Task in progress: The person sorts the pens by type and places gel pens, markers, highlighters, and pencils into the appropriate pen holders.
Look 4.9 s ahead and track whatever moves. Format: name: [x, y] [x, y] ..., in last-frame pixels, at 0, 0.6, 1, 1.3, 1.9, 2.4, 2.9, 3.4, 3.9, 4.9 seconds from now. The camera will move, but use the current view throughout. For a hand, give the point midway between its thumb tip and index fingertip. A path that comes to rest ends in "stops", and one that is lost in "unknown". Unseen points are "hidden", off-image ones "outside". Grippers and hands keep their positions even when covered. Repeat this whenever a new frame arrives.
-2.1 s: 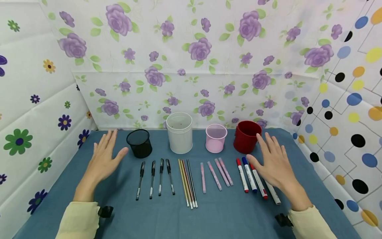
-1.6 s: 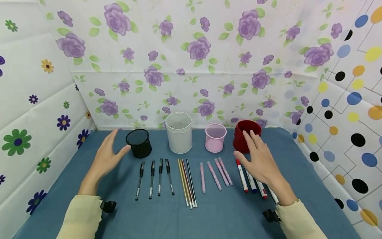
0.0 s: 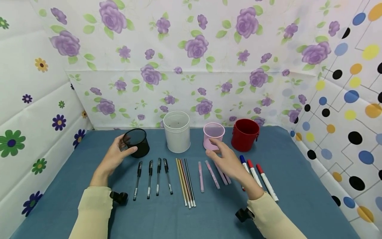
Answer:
black gel pen: [137, 181] [137, 181] [137, 181] [137, 181] [137, 181] [137, 181] [137, 181] [141, 177] [144, 170] [153, 124]
right hand: [205, 144] [190, 149] [175, 155] [161, 160] [143, 168] [139, 177] [138, 180] [139, 179] [142, 171] [151, 127]

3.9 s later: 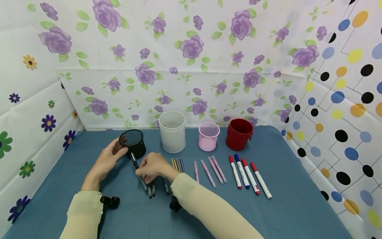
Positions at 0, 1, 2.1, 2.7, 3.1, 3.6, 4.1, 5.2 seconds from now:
black gel pen: [139, 171] [148, 124] [134, 127] [135, 131] [134, 135] stops
black gel pen: [149, 188] [149, 188] [149, 188] [149, 188] [149, 188] [149, 188] [149, 188] [144, 180]
right hand: [138, 172] [147, 127] [134, 129] [136, 132] [138, 131] [144, 148] [147, 166] [146, 173]

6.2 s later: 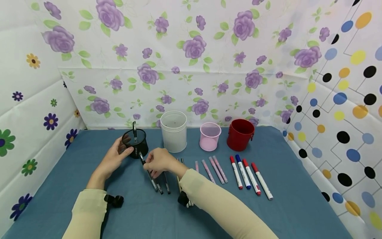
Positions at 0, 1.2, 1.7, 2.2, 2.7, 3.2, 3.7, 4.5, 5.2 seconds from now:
black gel pen: [149, 171] [151, 131] [145, 117] [141, 120] [139, 126] [139, 130] [133, 135] stops
right hand: [145, 165] [150, 129] [145, 114] [141, 117] [139, 124] [139, 128] [140, 129] [142, 136] [150, 155]

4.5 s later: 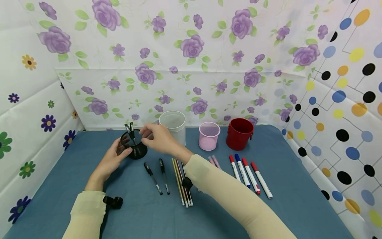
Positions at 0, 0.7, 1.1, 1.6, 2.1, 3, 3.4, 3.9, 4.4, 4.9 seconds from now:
black gel pen: [153, 178] [153, 178] [153, 178] [153, 178] [153, 178] [155, 178] [154, 174] [152, 157] [153, 134] [149, 122]
right hand: [140, 136] [149, 156] [149, 165] [151, 174] [151, 174] [151, 174] [149, 168] [151, 151] [152, 131] [148, 119]

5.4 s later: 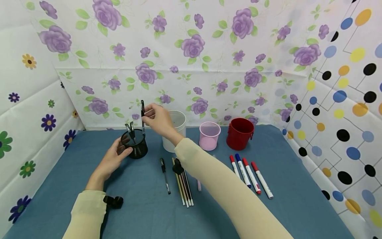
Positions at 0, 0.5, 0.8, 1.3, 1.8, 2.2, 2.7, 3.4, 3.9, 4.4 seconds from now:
black gel pen: [143, 118] [139, 124] [138, 127] [134, 131] [136, 133] stops
right hand: [142, 115] [138, 121] [137, 126] [138, 127] [141, 134] [151, 141] [158, 152] [161, 169] [161, 172] [161, 173]

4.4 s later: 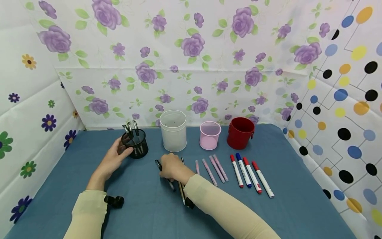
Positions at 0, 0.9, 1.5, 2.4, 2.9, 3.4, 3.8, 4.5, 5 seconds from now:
black gel pen: [165, 175] [159, 157] [155, 130] [146, 116] [140, 121] [137, 125] [136, 129] [133, 134] [133, 134]
right hand: [162, 173] [157, 154] [154, 129] [145, 116] [140, 120] [137, 125] [135, 129] [138, 126] [152, 123]

